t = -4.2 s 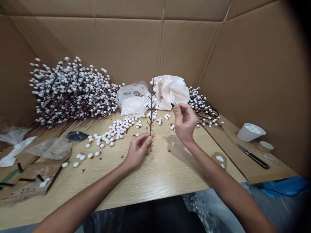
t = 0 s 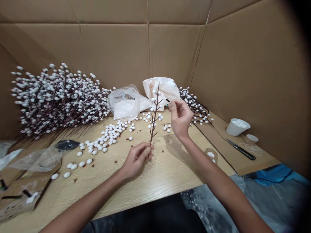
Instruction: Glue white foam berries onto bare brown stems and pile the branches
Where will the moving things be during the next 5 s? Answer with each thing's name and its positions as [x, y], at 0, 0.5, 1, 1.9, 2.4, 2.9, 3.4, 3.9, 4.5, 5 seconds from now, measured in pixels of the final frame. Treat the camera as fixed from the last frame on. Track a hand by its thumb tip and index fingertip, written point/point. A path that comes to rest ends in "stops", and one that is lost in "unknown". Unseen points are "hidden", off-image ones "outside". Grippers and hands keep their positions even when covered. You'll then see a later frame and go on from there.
brown stem with white berries: [155, 115] [156, 113] [156, 113] [156, 113] [157, 117] [171, 120] stops
small black glue stick: [168, 101] [169, 100] [167, 101] [169, 101] [183, 93] [198, 88] [196, 88] [199, 88] stops
right hand: [171, 103]/[170, 103] [172, 103]/[171, 102] [171, 103]/[169, 103] [172, 103]/[170, 103] [186, 95]/[184, 94] [204, 88]/[198, 88] [203, 88]/[196, 89] [205, 87]/[199, 88] stops

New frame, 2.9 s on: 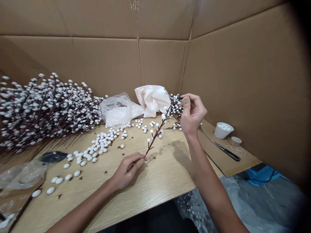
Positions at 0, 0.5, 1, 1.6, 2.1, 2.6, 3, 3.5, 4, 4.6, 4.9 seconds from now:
brown stem with white berries: [161, 127] [161, 127] [161, 127] [161, 127] [161, 127] [161, 127] [161, 127] [161, 127] [160, 127] [157, 127] [145, 124]
right hand: [186, 98]/[181, 98] [185, 99]/[180, 99] [187, 98]/[182, 98] [186, 98]/[181, 98] [188, 98]/[183, 98] [187, 98]/[182, 98] [187, 98]/[182, 99] [186, 99]/[181, 99] [187, 98]/[182, 99] [190, 97]/[185, 98] [187, 99]/[188, 95]

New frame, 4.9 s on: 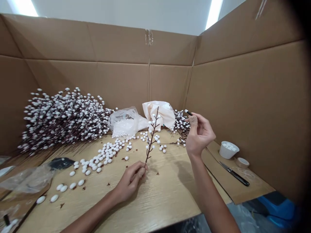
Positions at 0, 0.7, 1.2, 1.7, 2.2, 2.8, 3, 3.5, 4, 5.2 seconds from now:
brown stem with white berries: [152, 137] [146, 131] [149, 130] [149, 130] [150, 131] [136, 118] [131, 102] [134, 74] [118, 68] [91, 82]
small black glue stick: [189, 113] [201, 147] [217, 179] [206, 171] [203, 179] [204, 184] stops
left hand: [145, 169]/[147, 174] [144, 165]/[146, 165] [146, 165]/[147, 165] [145, 166]/[147, 166] [146, 166]/[147, 166] [140, 155]/[143, 155] [140, 143]/[143, 143] [140, 126]/[144, 130] [128, 109]/[132, 114] [102, 103]/[106, 105]
right hand: [192, 117]/[193, 113] [201, 150]/[201, 150] [219, 184]/[220, 186] [207, 173]/[206, 174] [208, 180]/[206, 183] [168, 168]/[164, 163] [145, 149]/[143, 140] [134, 114]/[132, 115] [120, 115]/[121, 117] [122, 129]/[121, 133]

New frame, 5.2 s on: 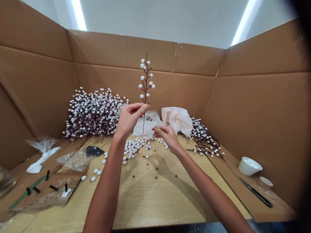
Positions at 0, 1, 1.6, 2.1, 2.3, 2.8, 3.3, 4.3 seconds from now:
brown stem with white berries: [146, 91] [166, 87] [176, 81] [175, 83] [175, 84] [174, 84] [157, 81] [133, 88]
white foam berry: hidden [169, 114] [178, 105] [175, 107] [175, 107] [171, 108] [163, 101] [140, 113]
left hand: [151, 107]/[151, 109] [168, 111]/[167, 114] [175, 113]/[175, 114] [176, 113]/[174, 116] [174, 114]/[173, 116] [170, 112]/[173, 114] [166, 107]/[166, 109] [137, 97]/[140, 98]
right hand: [154, 129]/[151, 133] [171, 115]/[169, 113] [181, 106]/[178, 104] [177, 107]/[176, 105] [176, 107]/[174, 106] [172, 109]/[170, 107] [163, 126]/[160, 117] [142, 142]/[142, 142]

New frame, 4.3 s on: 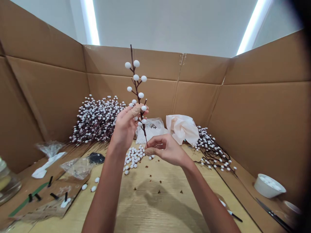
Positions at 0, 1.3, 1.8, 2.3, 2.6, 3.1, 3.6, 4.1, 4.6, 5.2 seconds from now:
brown stem with white berries: [138, 97] [142, 107] [147, 106] [168, 112] [176, 115] [175, 117] [172, 118] [172, 119] [165, 113] [150, 109]
white foam berry: [144, 121] hidden [149, 129] [159, 132] [165, 134] [176, 138] [172, 135] [169, 133] [167, 131] [153, 122]
white foam berry: hidden hidden [157, 132] [183, 116] [191, 114] [187, 117] [181, 119] [177, 121] [172, 113] [155, 104]
left hand: [141, 106]/[145, 107] [147, 112]/[146, 116] [154, 115]/[152, 119] [174, 122]/[172, 124] [182, 126]/[178, 126] [183, 126]/[181, 125] [180, 127]/[177, 126] [181, 129]/[174, 129] [173, 121]/[170, 120] [154, 109]/[157, 113]
right hand: [146, 151]/[145, 151] [137, 170]/[137, 166] [158, 131]/[153, 131] [185, 117]/[179, 113] [194, 116]/[187, 113] [190, 120]/[185, 114] [183, 122]/[179, 116] [178, 122]/[174, 118] [183, 120]/[173, 116] [156, 159]/[156, 158]

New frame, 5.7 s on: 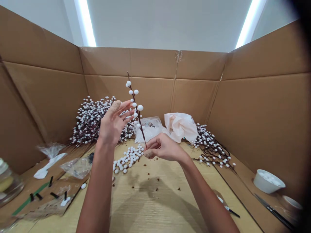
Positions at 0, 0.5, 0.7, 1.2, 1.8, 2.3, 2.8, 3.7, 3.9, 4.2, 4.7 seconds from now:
brown stem with white berries: [138, 111] [125, 113] [123, 114] [121, 116] [134, 125] [152, 138] [164, 136] [161, 133] [159, 133] stops
white foam berry: hidden hidden hidden hidden hidden [155, 157] [168, 157] [162, 155] [160, 154] [158, 153] [156, 152]
white foam berry: [140, 107] [134, 115] [134, 116] [130, 118] [142, 128] hidden hidden hidden hidden hidden hidden
white foam berry: hidden hidden hidden hidden hidden [170, 116] [178, 111] [173, 115] [172, 116] [170, 116] [167, 116]
left hand: [119, 101]/[131, 104] [127, 105]/[124, 103] [124, 104]/[122, 104] [123, 104]/[122, 106] [139, 111]/[139, 111] [161, 118]/[160, 118] [172, 123]/[169, 118] [173, 122]/[167, 121] [172, 122]/[167, 123] [172, 122]/[165, 122] [170, 122]/[164, 122]
right hand: [145, 156]/[144, 157] [145, 153]/[147, 161] [145, 153]/[146, 161] [137, 154]/[136, 157] [128, 166]/[127, 166] [172, 117]/[169, 114] [182, 113]/[176, 108] [175, 116]/[170, 112] [173, 116]/[170, 113] [172, 117]/[167, 114] [169, 117]/[166, 114]

